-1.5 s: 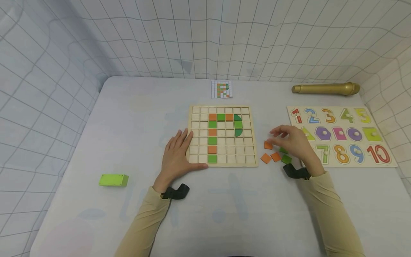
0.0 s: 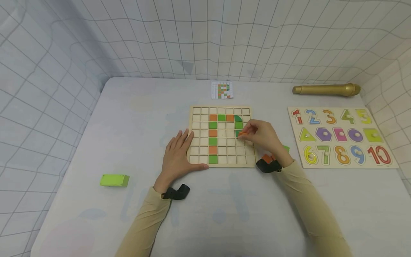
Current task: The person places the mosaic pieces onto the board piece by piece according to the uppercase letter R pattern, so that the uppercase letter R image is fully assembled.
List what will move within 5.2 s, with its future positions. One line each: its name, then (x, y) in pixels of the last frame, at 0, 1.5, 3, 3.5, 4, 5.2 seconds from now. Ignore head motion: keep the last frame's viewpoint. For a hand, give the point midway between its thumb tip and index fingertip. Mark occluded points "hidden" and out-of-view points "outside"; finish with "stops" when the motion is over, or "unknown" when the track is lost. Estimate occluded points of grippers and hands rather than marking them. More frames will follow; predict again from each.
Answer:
orange square tile: (243, 133) (230, 133) stops
green square tile: (286, 148) (286, 148) (286, 148) (286, 148) (285, 149) (235, 130)
right hand: (236, 136) (224, 134) (279, 131) (277, 143) (276, 149) (227, 132)

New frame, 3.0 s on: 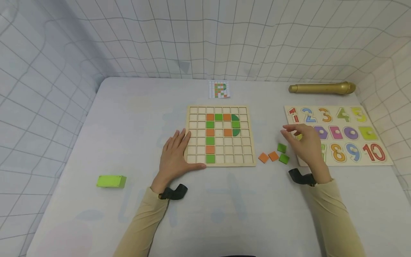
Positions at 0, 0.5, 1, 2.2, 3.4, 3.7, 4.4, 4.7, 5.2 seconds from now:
green square tile: (282, 148) (282, 148) (281, 147) (232, 129) (218, 133) stops
right hand: (276, 130) (274, 141) (273, 148) (224, 131) (212, 133) (213, 133) (237, 118) (259, 121) (267, 140)

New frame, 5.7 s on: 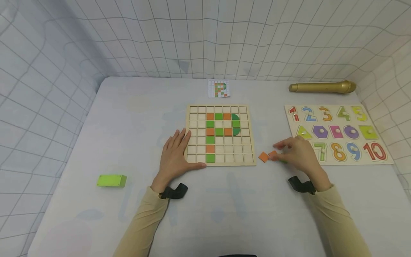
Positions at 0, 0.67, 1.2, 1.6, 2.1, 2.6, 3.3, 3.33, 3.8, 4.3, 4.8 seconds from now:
orange square tile: (273, 156) (273, 154) (273, 153) (273, 153) (266, 143) (235, 133) (220, 140) stops
right hand: (265, 152) (264, 154) (264, 153) (264, 153) (258, 146) (230, 136) (214, 139) stops

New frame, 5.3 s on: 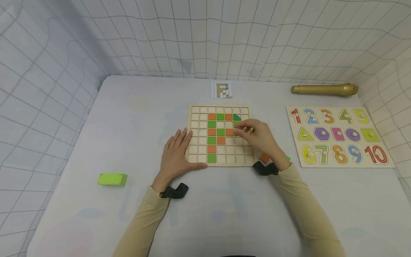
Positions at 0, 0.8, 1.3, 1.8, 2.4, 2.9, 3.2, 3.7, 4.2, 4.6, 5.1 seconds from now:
green square tile: (288, 159) (288, 159) (288, 159) (285, 159) (285, 158) (283, 156) (266, 149) (237, 147) (230, 148) stops
right hand: (229, 130) (277, 131) (276, 150) (277, 157) (276, 160) (273, 156) (258, 150) (231, 148) (224, 148) stops

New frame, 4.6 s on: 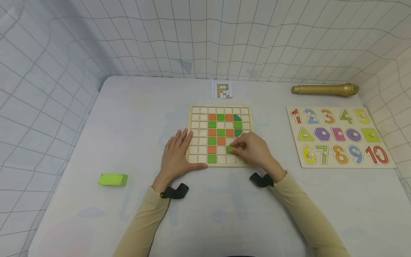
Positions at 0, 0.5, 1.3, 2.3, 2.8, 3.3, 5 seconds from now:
orange square tile: (265, 158) (265, 158) (265, 158) (265, 158) (265, 158) (265, 158) (242, 156)
right hand: (224, 150) (225, 150) (225, 148) (255, 137) (258, 149) (258, 155) (233, 158)

